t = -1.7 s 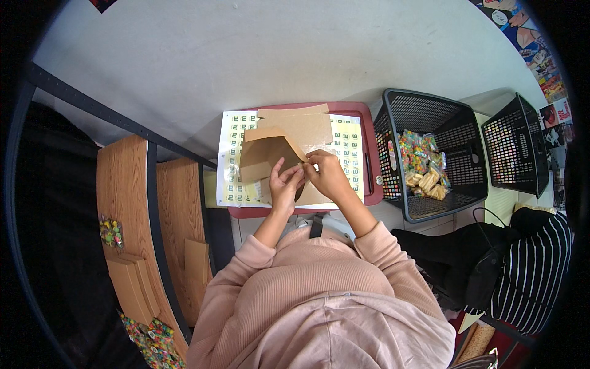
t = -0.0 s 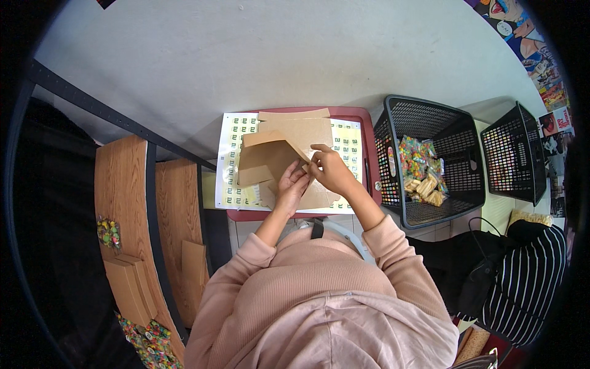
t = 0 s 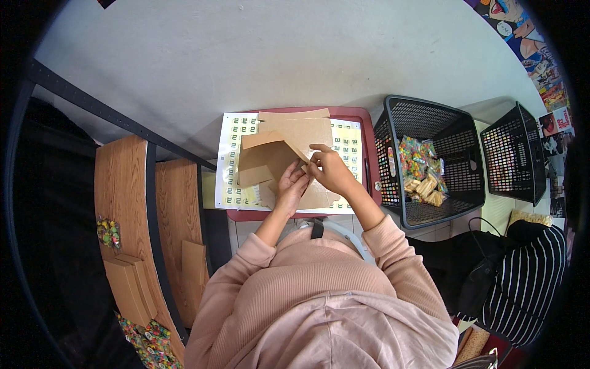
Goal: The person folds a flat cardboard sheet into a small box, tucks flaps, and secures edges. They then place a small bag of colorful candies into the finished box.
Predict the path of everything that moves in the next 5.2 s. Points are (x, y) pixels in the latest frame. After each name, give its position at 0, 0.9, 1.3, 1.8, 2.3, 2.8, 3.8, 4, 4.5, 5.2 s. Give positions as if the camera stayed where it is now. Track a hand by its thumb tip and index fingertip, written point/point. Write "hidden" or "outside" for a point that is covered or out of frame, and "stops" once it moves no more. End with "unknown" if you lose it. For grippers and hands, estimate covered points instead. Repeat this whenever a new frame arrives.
small brown cardboard box: (272, 161) (268, 164) (267, 165) (266, 165) (266, 166) (266, 168) (273, 158) (273, 159) (291, 165) (302, 169)
left hand: (306, 175)/(299, 160) (301, 171)/(291, 158) (301, 173)/(283, 156) (299, 173)/(284, 155) (300, 171)/(286, 151) (300, 170)/(282, 157) (301, 166)/(291, 155) (301, 167)/(291, 156) (277, 160)/(280, 155) (253, 182)/(255, 180)
right hand: (312, 163)/(315, 163) (308, 168)/(309, 167) (307, 170)/(308, 169) (304, 170)/(306, 169) (308, 177)/(311, 162) (310, 177)/(309, 172) (313, 174)/(313, 156) (313, 175)/(314, 156) (330, 167)/(331, 148) (327, 164)/(345, 144)

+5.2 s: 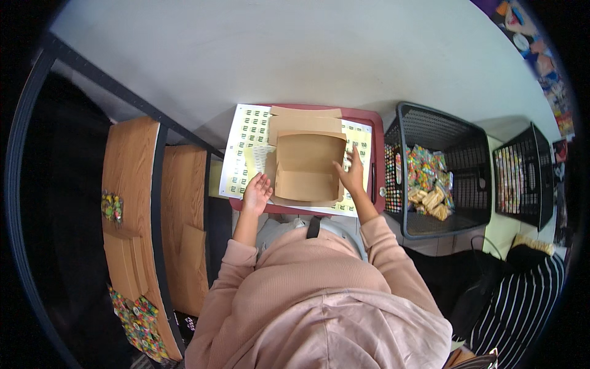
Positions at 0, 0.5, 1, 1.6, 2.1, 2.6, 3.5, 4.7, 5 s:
small brown cardboard box: (309, 167) (308, 159) (312, 142) (297, 151) stops
clear bag of colorful candies: (112, 206) (112, 206) (107, 205) (116, 192) (220, 174) (271, 187) (290, 166) hidden hidden
clear bag of colorful candies: hidden hidden hidden hidden hidden (246, 187) (240, 199) (283, 163) (288, 163)
left hand: (258, 174)/(261, 173) (200, 203)/(192, 198) (106, 197)/(106, 219) (116, 193)/(115, 205) (216, 199)/(196, 191) (255, 192)/(253, 183) (251, 207)/(245, 195) (297, 193)/(296, 166) (302, 196)/(303, 170)
right hand: (333, 164)/(353, 146) (332, 171)/(333, 166) (333, 152)/(341, 143) (327, 170)/(338, 156) (225, 179)/(224, 164) (271, 180)/(272, 175) (299, 172)/(296, 156) (301, 176)/(311, 152) (306, 183)/(305, 162)

